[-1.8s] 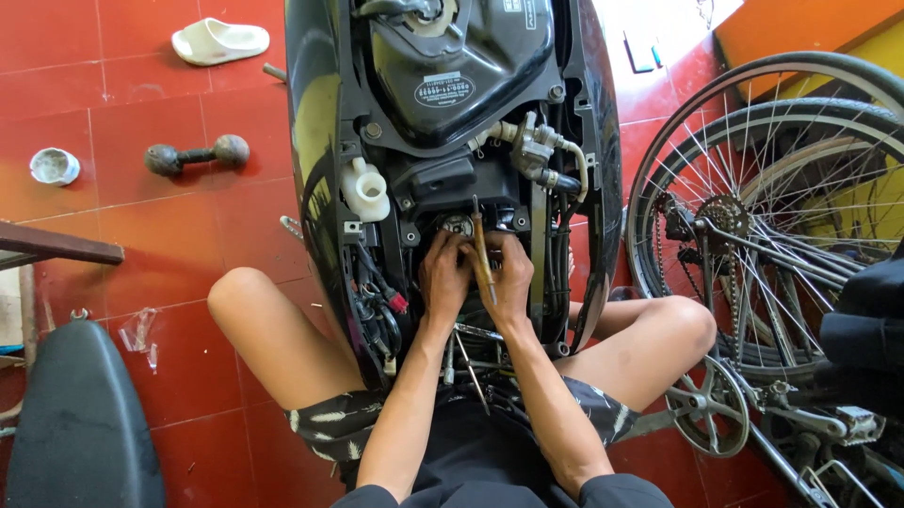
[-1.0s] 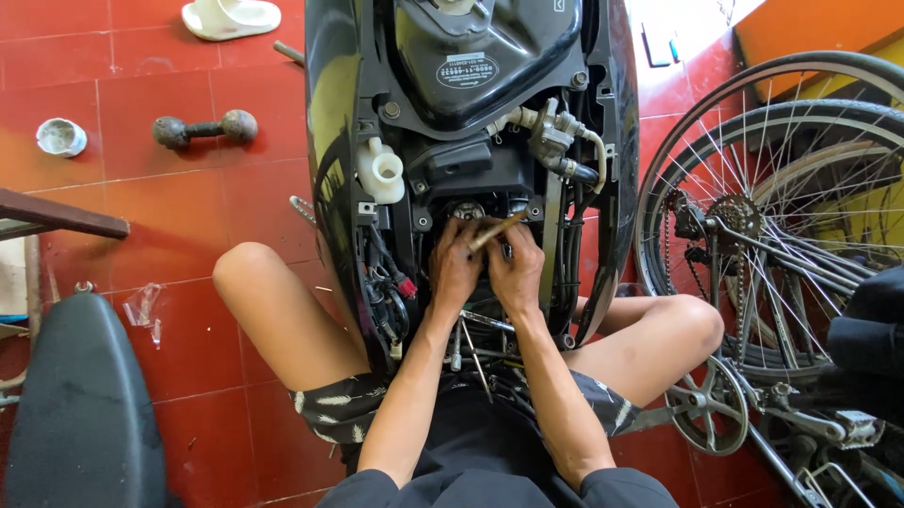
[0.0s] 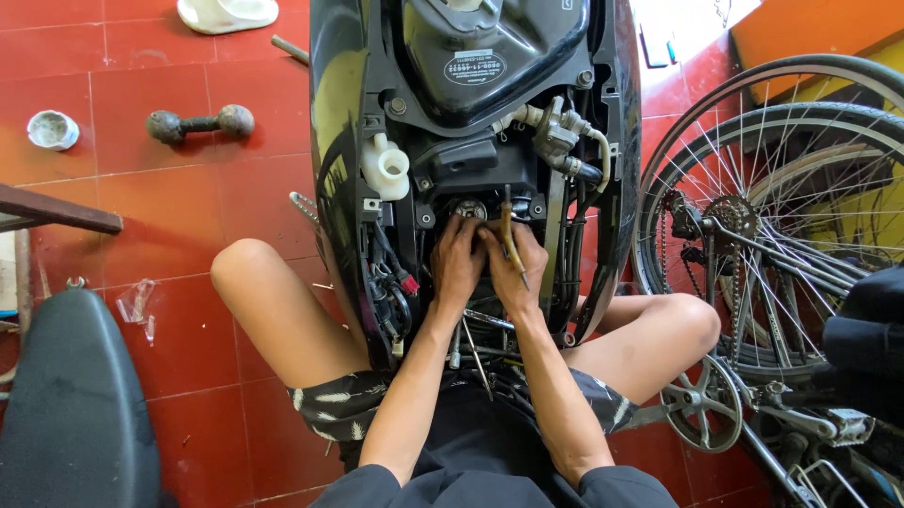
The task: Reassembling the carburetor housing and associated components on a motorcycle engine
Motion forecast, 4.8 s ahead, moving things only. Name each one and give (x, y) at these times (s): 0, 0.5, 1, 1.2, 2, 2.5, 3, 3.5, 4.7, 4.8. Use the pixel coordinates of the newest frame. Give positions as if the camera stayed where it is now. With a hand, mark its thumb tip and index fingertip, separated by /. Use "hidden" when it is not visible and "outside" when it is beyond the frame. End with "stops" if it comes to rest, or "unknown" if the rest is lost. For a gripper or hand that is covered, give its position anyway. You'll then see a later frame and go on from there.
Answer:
yellow-handled screwdriver: (510, 243) (497, 231) (510, 242) (513, 246) (529, 250) (529, 257) (532, 260) (526, 254) (474, 223) (473, 224)
left hand: (486, 235)/(485, 226) (489, 238)/(485, 226) (484, 233)/(481, 230) (486, 236)/(483, 226) (474, 240)/(486, 225) (478, 236)/(485, 224) (479, 236)/(483, 226) (483, 233)/(485, 226) (449, 231)/(451, 215) (450, 232)/(449, 210)
right hand: (479, 229)/(490, 226) (490, 232)/(495, 224) (476, 229)/(489, 227) (482, 230)/(490, 228) (508, 236)/(501, 237) (508, 240)/(501, 241) (512, 245)/(503, 245) (507, 241)/(499, 240) (459, 223)/(462, 204) (459, 225)/(460, 206)

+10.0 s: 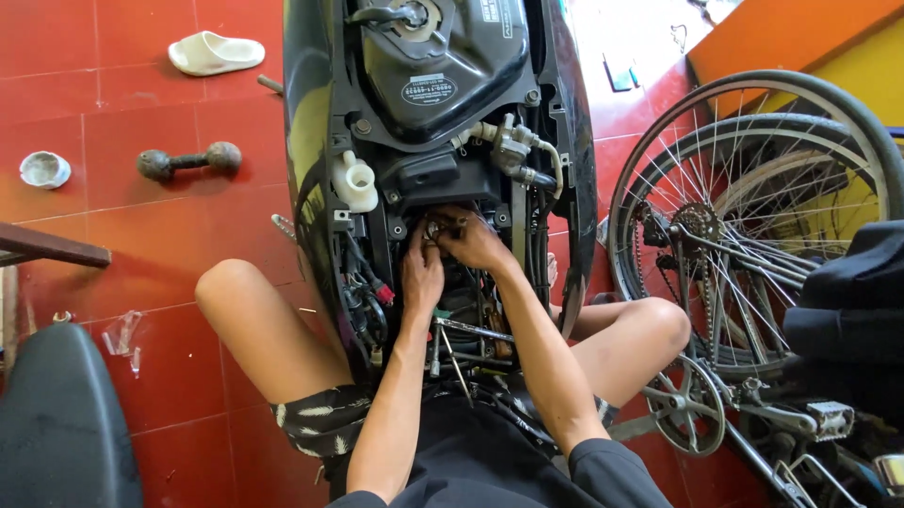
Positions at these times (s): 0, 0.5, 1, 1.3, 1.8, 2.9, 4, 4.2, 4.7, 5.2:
yellow-handled screwdriver: (451, 226) (450, 227) (451, 226) (452, 227) (453, 228) (453, 231) (457, 236) (454, 237) (454, 251) (476, 308)
left hand: (431, 249)/(427, 221) (430, 246)/(429, 223) (431, 246)/(428, 223) (431, 244)/(426, 222) (433, 248)/(430, 223) (433, 248)/(430, 226) (432, 247)/(429, 233) (432, 247)/(429, 234) (433, 256)/(431, 247) (442, 281)/(445, 272)
right hand: (441, 240)/(433, 218) (442, 240)/(436, 216) (442, 241)/(439, 216) (441, 239)/(435, 220) (440, 242)/(436, 219) (441, 240)/(432, 222) (442, 245)/(432, 229) (442, 245)/(431, 229) (448, 257)/(437, 246) (462, 289)/(443, 280)

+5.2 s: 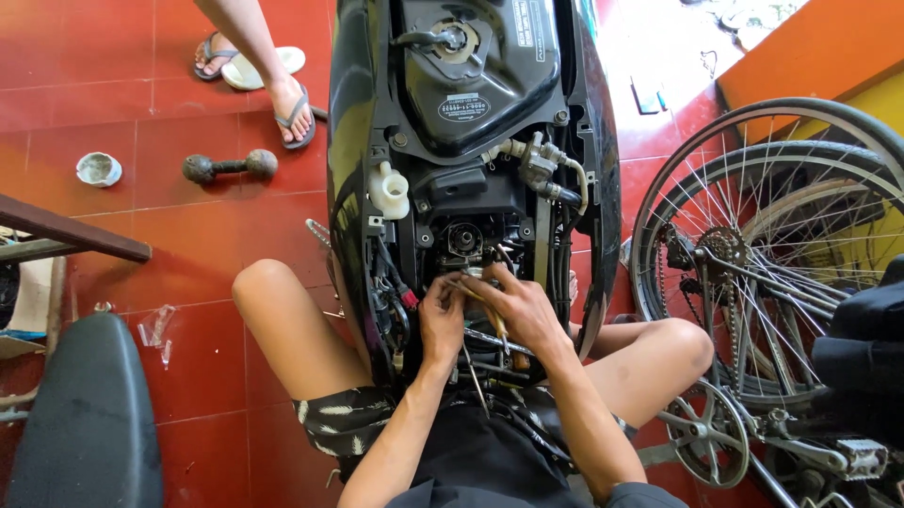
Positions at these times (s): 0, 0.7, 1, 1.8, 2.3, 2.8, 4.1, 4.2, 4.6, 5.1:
yellow-handled screwdriver: (494, 313) (532, 346) (513, 370) (503, 396) (523, 386) (548, 338) (509, 375) (505, 375) (494, 377) (492, 375)
round silver carburetor cap: hidden (510, 285) (495, 298) (482, 315) (467, 309) (469, 310) stops
left hand: (461, 286)/(465, 277) (475, 287)/(479, 281) (470, 288)/(480, 279) (447, 276)/(507, 286) (435, 271)/(491, 296) (442, 277)/(494, 291) (447, 276)/(494, 290) (452, 279)/(497, 296) (452, 283)/(489, 293) (452, 282)/(489, 291)
right hand: (482, 294)/(463, 284) (514, 324)/(508, 304) (493, 334)/(488, 323) (482, 351)/(472, 335) (488, 355)/(500, 324) (552, 323)/(524, 305) (507, 335)/(500, 315) (507, 336)/(499, 317) (498, 336)/(492, 316) (498, 334)/(493, 314)

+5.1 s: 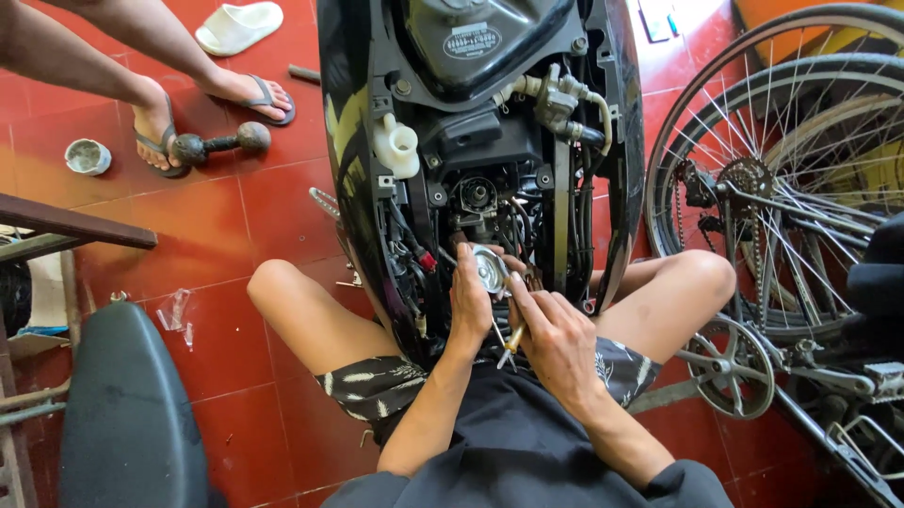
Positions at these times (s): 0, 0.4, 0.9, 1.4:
left hand: (463, 248)/(502, 255) (452, 241)/(499, 257) stops

